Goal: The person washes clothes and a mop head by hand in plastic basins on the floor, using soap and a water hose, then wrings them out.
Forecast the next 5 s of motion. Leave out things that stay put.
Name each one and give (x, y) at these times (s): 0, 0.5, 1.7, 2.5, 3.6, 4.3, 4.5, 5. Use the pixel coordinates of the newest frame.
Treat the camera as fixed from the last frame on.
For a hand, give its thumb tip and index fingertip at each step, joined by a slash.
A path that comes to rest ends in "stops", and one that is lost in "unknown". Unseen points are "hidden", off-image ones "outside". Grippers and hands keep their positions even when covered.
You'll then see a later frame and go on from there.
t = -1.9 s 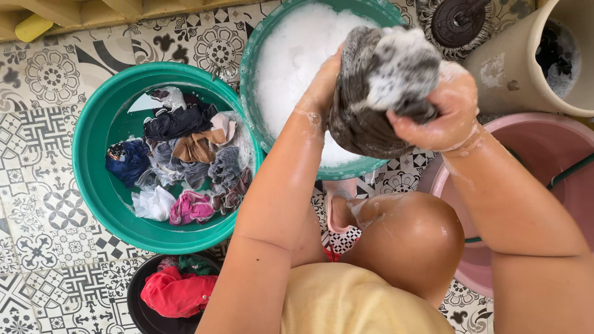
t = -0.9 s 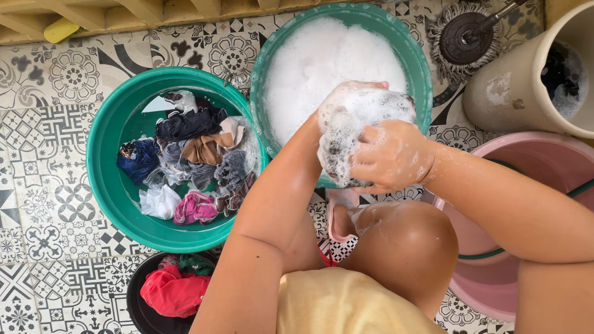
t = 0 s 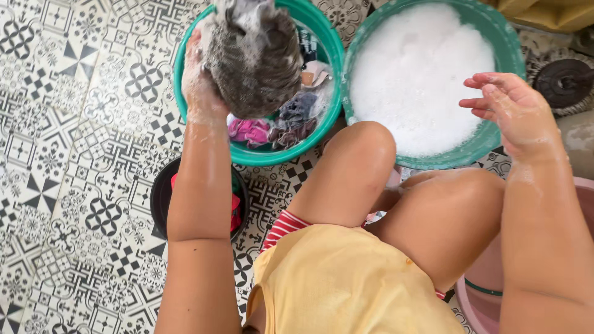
gray soapy garment: (251, 58) (193, 194) hidden hidden hidden hidden hidden hidden
pink plastic basin: (529, 264) (529, 264) (553, 278) (542, 284) (558, 299) stops
beige plastic bucket: (577, 148) (577, 148) (577, 148) (577, 148) outside outside outside outside
small black garment: outside outside outside outside outside outside outside (548, 171)
left hand: (197, 38)/(217, 25) (198, 210)/(169, 211) (544, 131)/(538, 121) (505, 131)/(503, 123) (490, 142)/(487, 134) (491, 146)/(487, 139) (493, 136)/(489, 128) (477, 117)/(476, 112)
right hand: (485, 88)/(477, 78) (439, 82)/(433, 74) (518, 164)/(573, 179) (458, 219)/(488, 203) outside (541, 153)/(542, 166) (563, 142)/outside (505, 148)/(510, 146)

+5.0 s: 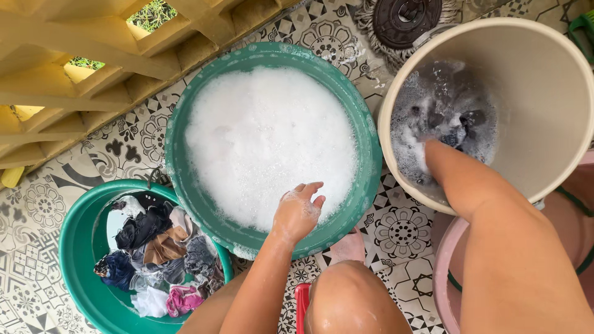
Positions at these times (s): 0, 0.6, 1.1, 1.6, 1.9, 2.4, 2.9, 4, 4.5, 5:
small black garment: (451, 135) (585, 326) outside outside (291, 230) (298, 207) (279, 201) (279, 201) hidden hidden
small black garment: hidden hidden hidden hidden (422, 98) (422, 98) (422, 98) (408, 140) (478, 165) (329, 245)
left hand: (322, 198)/(320, 184) (313, 230)/(308, 206) (334, 235)/(327, 208) (301, 162)/(327, 160) (291, 159)/(311, 159) (274, 190)/(265, 180) (244, 248)/(240, 224) (256, 264)/(253, 241) (322, 262)/(317, 238) (327, 188)/(336, 171)
right hand: (391, 155)/(399, 139) (465, 172)/(467, 155) (523, 119)/(548, 102) (310, 284)/(323, 272) (292, 230)/(306, 216) (346, 179)/(347, 161) (393, 133)/(410, 97) (407, 131)/(411, 121) (514, 128)/(526, 120) (367, 210)/(352, 184)

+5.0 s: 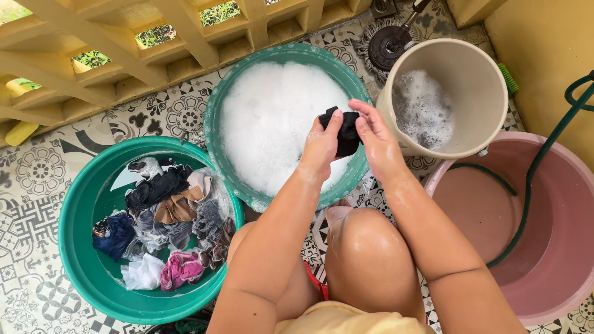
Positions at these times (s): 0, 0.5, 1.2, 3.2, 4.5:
beige plastic bucket: (444, 98) (444, 98) (429, 96) (447, 95) (448, 138)
small black garment: (342, 132) (312, 117) hidden (296, 166) (296, 166)
metal mop handle with brown disc: (390, 45) (390, 45) (390, 45) (389, 33) (419, 213)
gray-white string mop head: (371, 60) (371, 60) (371, 60) (378, 46) (446, 206)
left hand: (337, 112)/(339, 113) (318, 115)/(300, 102) (317, 139)/(298, 125) (399, 153)/(401, 144) (434, 184)/(432, 194)
right hand: (364, 114)/(354, 106) (323, 108)/(310, 114) (373, 118)/(368, 95) outside outside/(575, 313)

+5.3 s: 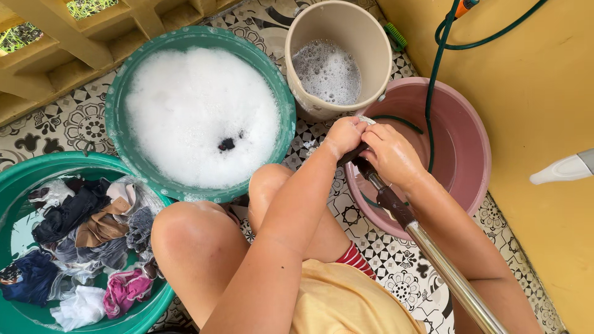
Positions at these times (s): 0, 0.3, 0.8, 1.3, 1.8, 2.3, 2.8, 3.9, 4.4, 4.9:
metal mop handle with brown disc: (357, 158) (360, 158) (359, 162) (358, 165) (353, 161) (354, 164) (353, 168) (346, 169) (347, 169) (342, 162)
gray-white string mop head: (362, 123) (365, 119) (365, 125) (363, 130) (361, 131) (362, 135) (362, 139) (355, 132) stops
left hand: (366, 124)/(365, 129) (368, 124)/(366, 131) (368, 130)/(366, 138) (368, 132)/(363, 139) (365, 136)/(351, 133) (362, 134)/(351, 129) (358, 135)/(347, 131) (352, 130)/(342, 129) (353, 129)/(343, 129) (355, 136)/(362, 128)
right hand: (364, 155)/(365, 141) (364, 155)/(367, 144) (368, 160)/(366, 148) (369, 162)/(368, 153) (371, 154)/(373, 144) (364, 162)/(370, 151) (366, 164)/(371, 153) (353, 166)/(356, 157) (354, 170)/(356, 162) (363, 154)/(371, 148)

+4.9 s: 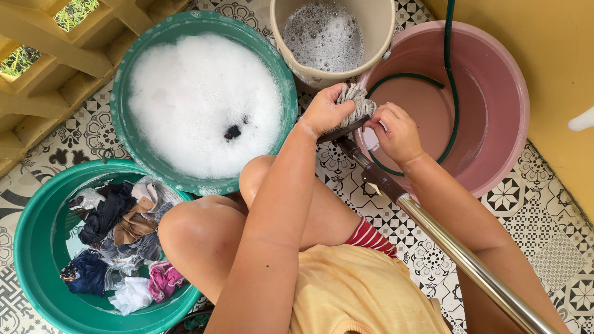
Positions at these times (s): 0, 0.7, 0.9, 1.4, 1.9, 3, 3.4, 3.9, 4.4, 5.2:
metal mop handle with brown disc: (343, 135) (348, 137) (344, 140) (347, 138) (344, 132) (346, 144) (342, 140) (345, 141) (344, 145) (332, 177)
gray-white string mop head: (355, 104) (354, 107) (353, 109) (353, 112) (346, 100) (363, 113) (357, 103) (354, 99) (356, 105) (336, 93)
left hand: (355, 105)/(362, 95) (345, 97)/(325, 82) (365, 96)/(342, 100) (358, 106)/(357, 108) (342, 90)/(345, 96) (366, 113)/(350, 126) (341, 101)/(338, 111) (340, 94)/(340, 108) (342, 98)/(340, 112) (322, 81)/(328, 86)
right hand: (366, 125)/(373, 118) (355, 133)/(356, 124) (351, 137)/(352, 129) (354, 138)/(366, 116) (353, 127)/(364, 104) (355, 144)/(361, 133) (345, 139)/(349, 122) (348, 128)/(347, 122) (350, 136)/(351, 132) (354, 173)/(350, 164)

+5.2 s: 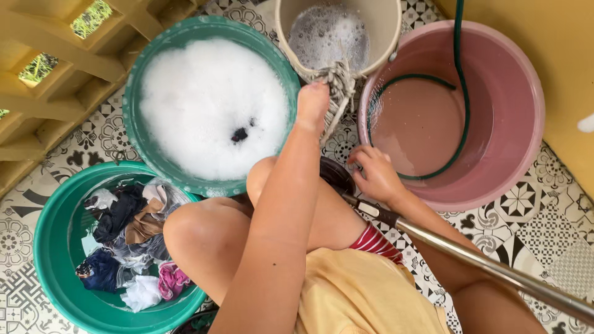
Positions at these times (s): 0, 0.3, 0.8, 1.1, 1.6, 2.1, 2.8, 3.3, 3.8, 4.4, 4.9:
metal mop handle with brown disc: (336, 178) (336, 167) (359, 169) (430, 213) (466, 207) (550, 146) (561, 129) (561, 129) (561, 129) (561, 129) hidden
gray-white string mop head: (336, 93) (336, 94) (341, 97) (341, 107) (330, 107) (329, 102) (329, 102) (334, 106) (338, 125) (339, 125) outside
left hand: (321, 82)/(328, 86) (326, 80)/(331, 92) (333, 75)/(334, 85) (336, 70)/(340, 78) (328, 70)/(333, 78) (327, 64)/(328, 72) (325, 65)/(329, 74) (323, 72)/(331, 78) (319, 94)/(309, 88) (319, 90)/(315, 92) (339, 68)/(336, 76)
right hand: (357, 173)/(353, 164) (377, 176)/(366, 166) (441, 196)/(438, 202) (585, 195)/(571, 209) outside outside (537, 115)/(546, 108) (343, 107)/(337, 108) (336, 130)/(343, 131) (342, 132)/(345, 126) (328, 16)/(337, 6)

